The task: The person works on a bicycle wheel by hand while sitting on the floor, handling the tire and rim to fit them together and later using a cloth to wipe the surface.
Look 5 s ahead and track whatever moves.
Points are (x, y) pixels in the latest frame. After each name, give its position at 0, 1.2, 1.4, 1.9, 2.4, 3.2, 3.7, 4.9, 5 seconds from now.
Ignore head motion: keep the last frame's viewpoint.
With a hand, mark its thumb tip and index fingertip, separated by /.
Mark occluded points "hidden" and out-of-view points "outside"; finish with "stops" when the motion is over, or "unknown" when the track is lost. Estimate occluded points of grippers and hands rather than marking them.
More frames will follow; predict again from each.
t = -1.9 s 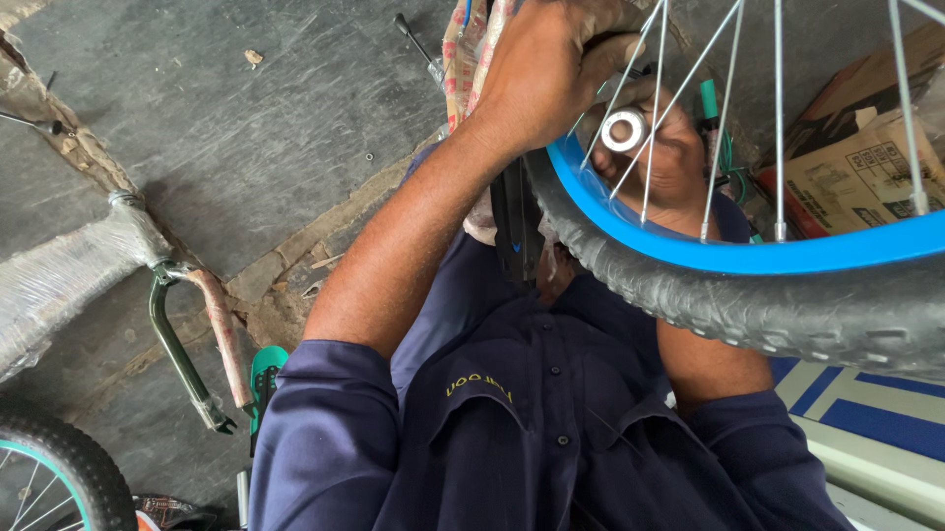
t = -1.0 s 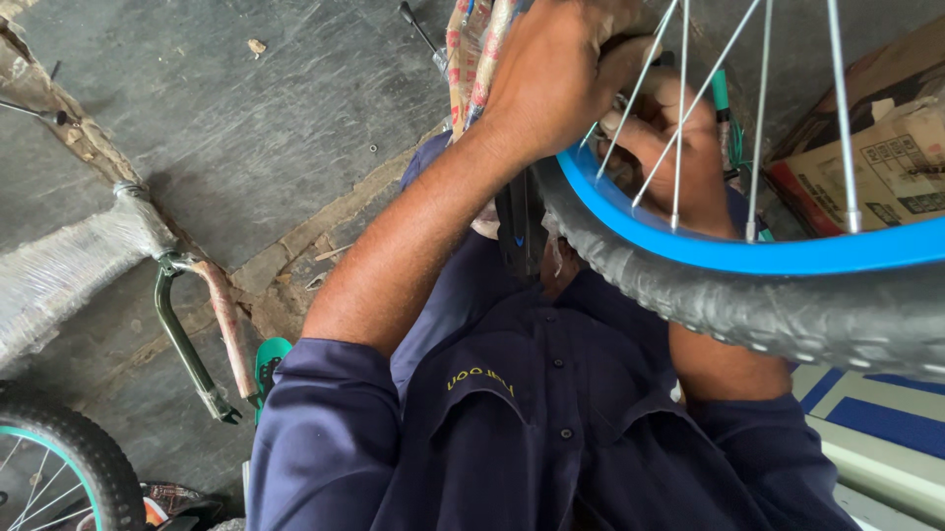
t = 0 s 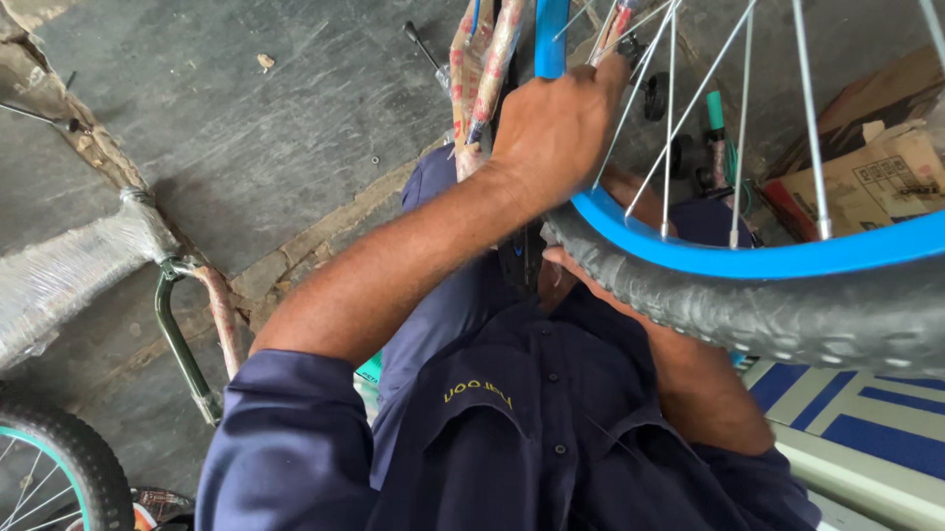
round metal spoke wrench: hidden hidden hidden (614, 108) (602, 120) (601, 115) (592, 123) (602, 110) (632, 84)
left hand: (602, 118)/(601, 79) (632, 197)/(628, 106) (611, 178)/(604, 108) (585, 286)/(574, 168) (606, 301)/(581, 177) (602, 306)/(568, 187) (603, 304)/(569, 187) (609, 5)/(600, 7) outside/(606, 5)
right hand: (562, 251)/(577, 189) (706, 211)/(678, 148) (636, 182)/(612, 124) (605, 136)/(617, 83) (587, 144)/(617, 97) (609, 123)/(612, 91) (591, 136)/(601, 101) (605, 128)/(613, 95) (637, 104)/(648, 66)

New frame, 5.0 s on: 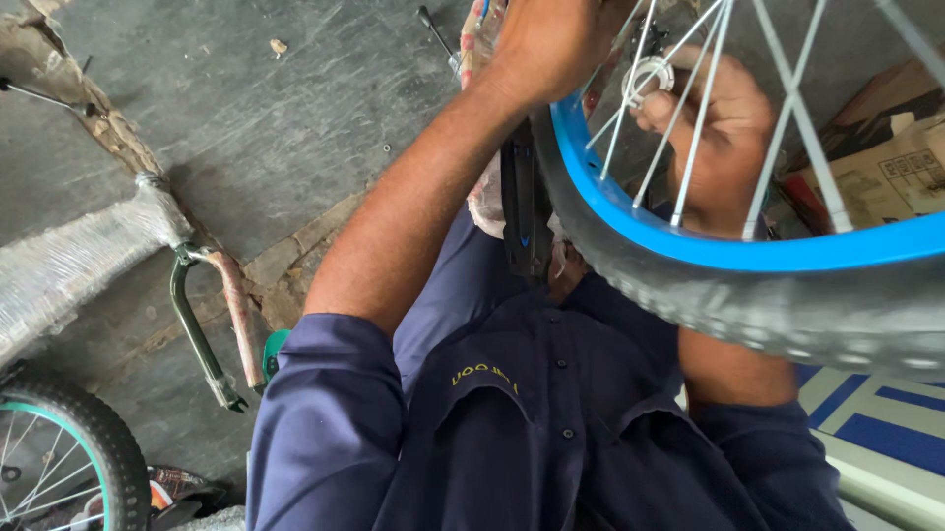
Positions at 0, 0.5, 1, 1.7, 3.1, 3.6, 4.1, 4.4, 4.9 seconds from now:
blue-rimmed bicycle wheel: (746, 196) (746, 197) (755, 197) (767, 196) (754, 205) (762, 215) (746, 203) (742, 201) (738, 219)
round metal spoke wrench: (647, 81) hidden hidden hidden hidden hidden (603, 103) (589, 92) (591, 110)
left hand: outside/(623, 2) (653, 40)/(663, 13) (610, 137)/(613, 77) (636, 191)/(641, 118) (631, 168)/(617, 87) (639, 220)/(666, 126) (579, 130)/(582, 95) (529, 168)/(536, 149) (546, 150)/(547, 129)
right hand: (651, 102)/(664, 64) (608, 119)/(615, 85) (626, 177)/(624, 125) (622, 314)/(631, 241) (659, 354)/(682, 276) (798, 261)/(763, 222) (611, 109)/(619, 74) (566, 118)/(606, 64) (551, 141)/(616, 102)

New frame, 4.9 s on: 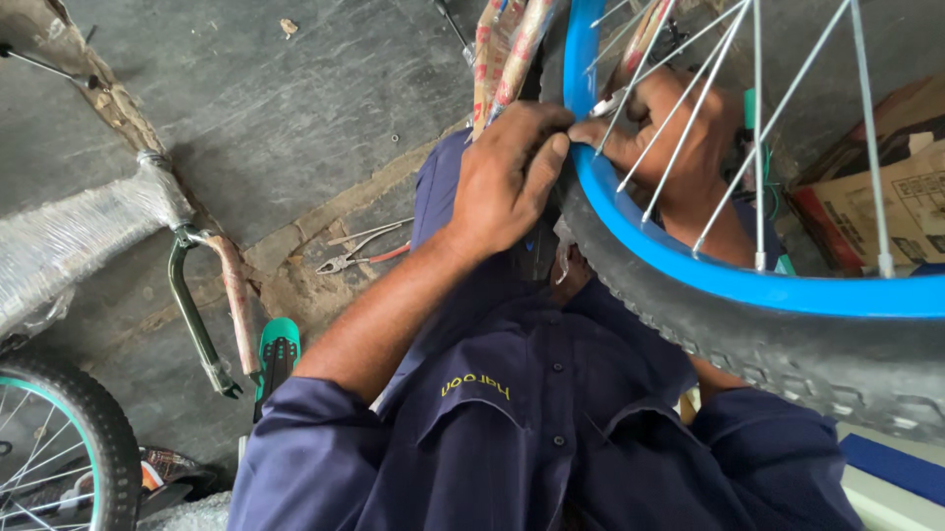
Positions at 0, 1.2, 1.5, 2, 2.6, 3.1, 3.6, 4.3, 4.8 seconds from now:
round metal spoke wrench: (608, 105) (603, 101) (604, 97) (653, 109) (600, 119) (593, 118) (593, 110) (600, 99) (598, 112)
left hand: (560, 144)/(563, 122) (567, 165)/(563, 119) (564, 187)/(553, 134) (587, 275)/(569, 175) (589, 267)/(567, 168) (561, 142)/(544, 112) (567, 97)/(566, 94) (552, 112)/(568, 89) (568, 101)/(564, 83)
right hand: (566, 134)/(634, 97) (566, 124)/(619, 76) (592, 122)/(596, 72) (647, 140)/(646, 77) (606, 137)/(606, 95) (612, 117)/(621, 117) (589, 129)/(606, 129) (576, 114)/(600, 90) (623, 110)/(617, 83)

